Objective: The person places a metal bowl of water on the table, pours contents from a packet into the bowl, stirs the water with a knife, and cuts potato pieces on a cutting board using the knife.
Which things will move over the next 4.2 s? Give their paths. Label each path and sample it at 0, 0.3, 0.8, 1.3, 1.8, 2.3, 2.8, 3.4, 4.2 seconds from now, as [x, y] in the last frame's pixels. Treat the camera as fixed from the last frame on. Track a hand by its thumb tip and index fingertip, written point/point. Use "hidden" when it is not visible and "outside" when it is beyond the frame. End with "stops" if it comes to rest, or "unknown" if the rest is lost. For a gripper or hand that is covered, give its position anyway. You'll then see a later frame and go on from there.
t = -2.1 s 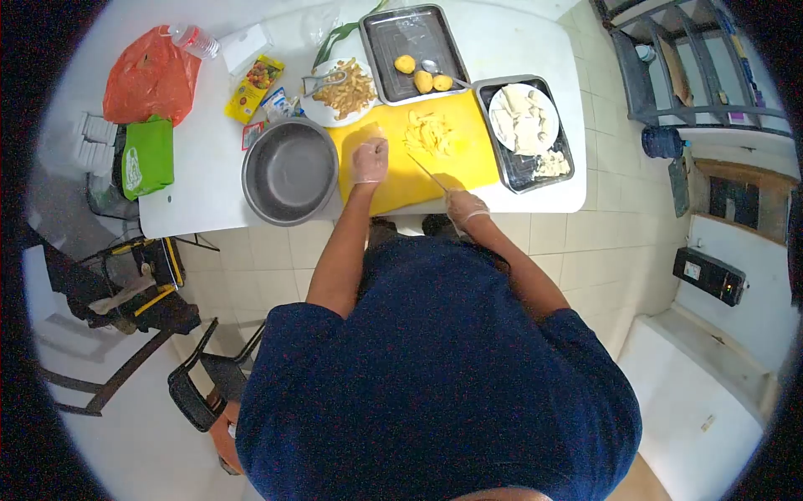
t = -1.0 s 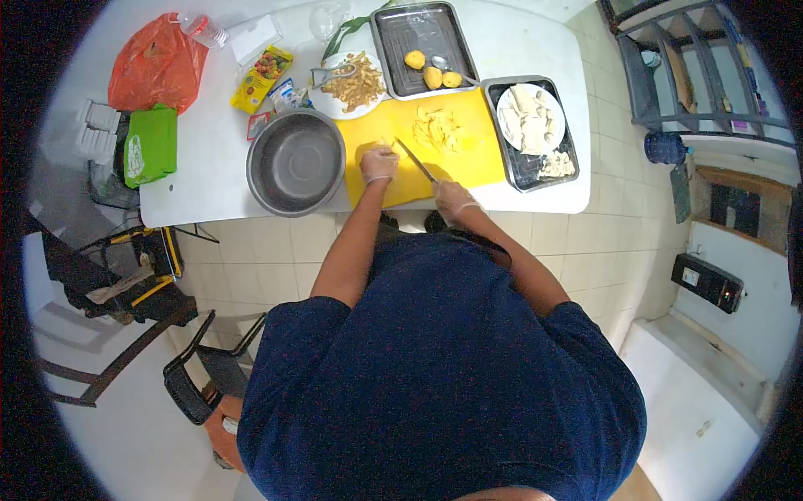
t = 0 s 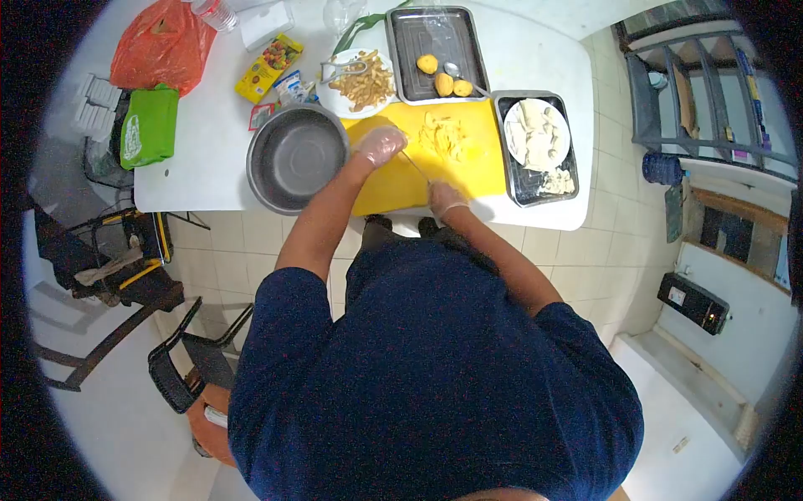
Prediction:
kitchen knife: [415, 167] [416, 168] [416, 165] [408, 170] [423, 186] [437, 180] [451, 179] [436, 177] [436, 176]
peeled potato piece: hidden hidden hidden [380, 145] [388, 150] [400, 144] [410, 156] stops
left hand: [395, 144]/[394, 144] [394, 147]/[395, 146] [401, 140]/[399, 139] [388, 149]/[378, 139] [393, 170]/[389, 156] [399, 162]/[401, 150] [410, 165]/[409, 167] [417, 165]/[412, 168] [416, 159]/[414, 160]
right hand: [431, 190]/[434, 191] [428, 185]/[433, 190] [426, 184]/[432, 186] [421, 192]/[428, 198] [436, 209]/[445, 214] [449, 204]/[458, 212] [459, 203]/[466, 209] [448, 200]/[455, 203] [449, 200]/[456, 203]

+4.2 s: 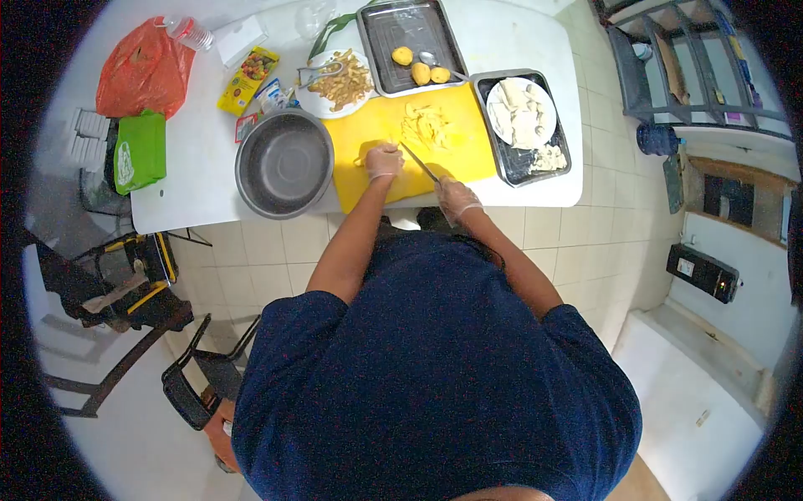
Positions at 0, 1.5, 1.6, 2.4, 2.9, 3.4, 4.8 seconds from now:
right hand: [437, 187]/[445, 190] [433, 182]/[437, 181] [433, 180]/[437, 180] [435, 191]/[437, 190] [436, 193]/[441, 194] [445, 201]/[448, 198] [435, 179]/[440, 183]

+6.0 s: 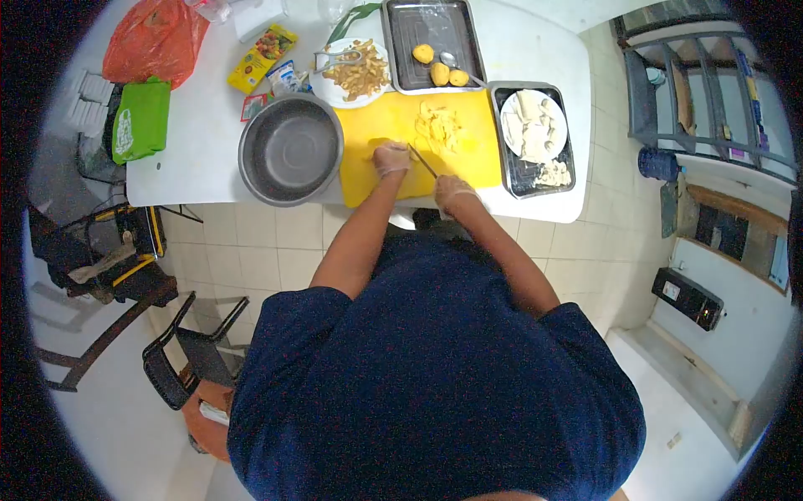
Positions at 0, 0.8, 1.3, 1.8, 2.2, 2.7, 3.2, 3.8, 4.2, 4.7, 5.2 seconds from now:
kitchen knife: [424, 163] [427, 167] [429, 170] [431, 176] [433, 180] [442, 167] [425, 167] [423, 166] [426, 171] [428, 175] [432, 177]
left hand: [404, 143]/[399, 151] [405, 146]/[401, 152] [405, 150]/[403, 151] [405, 151]/[403, 151] [400, 147]/[398, 150] [401, 151]/[400, 151] [391, 143]/[392, 147] [405, 144]/[403, 150] [403, 146]/[402, 152] [405, 147]/[404, 152] [415, 158]/[402, 154]
right hand: [440, 191]/[442, 190] [444, 199]/[447, 197] [441, 196]/[443, 199] [445, 207]/[449, 206] [450, 208]/[453, 206] [454, 194]/[456, 197] [440, 192]/[446, 195] [440, 193]/[443, 195] [442, 197]/[443, 199] [444, 201]/[446, 203] [442, 204]/[445, 205]

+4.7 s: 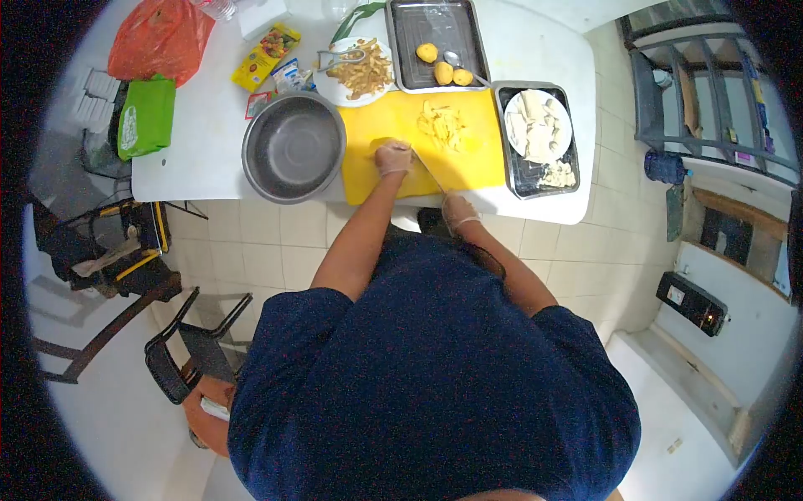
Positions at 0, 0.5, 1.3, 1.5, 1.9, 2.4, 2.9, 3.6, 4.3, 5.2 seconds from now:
kitchen knife: [430, 174] [435, 176] [431, 163] [442, 156] [456, 150] [468, 161] [468, 167] [461, 152] [442, 166] [442, 165]
peeled potato piece: [370, 153] [370, 153] [370, 153] [370, 153] [370, 153] [370, 153] [370, 153] [374, 145] [388, 136] [397, 142]
left hand: [408, 145]/[406, 150] [418, 157]/[405, 153] [407, 152]/[407, 151] [406, 153]/[404, 153] [399, 146]/[397, 146] [423, 142]/[426, 138] [426, 143]/[423, 137] [374, 149]/[373, 140] [392, 149]/[390, 143] [399, 150]/[392, 146]
right hand: [446, 200]/[449, 202] [444, 203]/[448, 204] [447, 185]/[453, 190] [452, 177]/[458, 182] [462, 175]/[465, 182] [474, 188]/[475, 194] [473, 195]/[477, 202] [471, 179]/[477, 185] [456, 190]/[463, 192] [453, 190]/[459, 193]

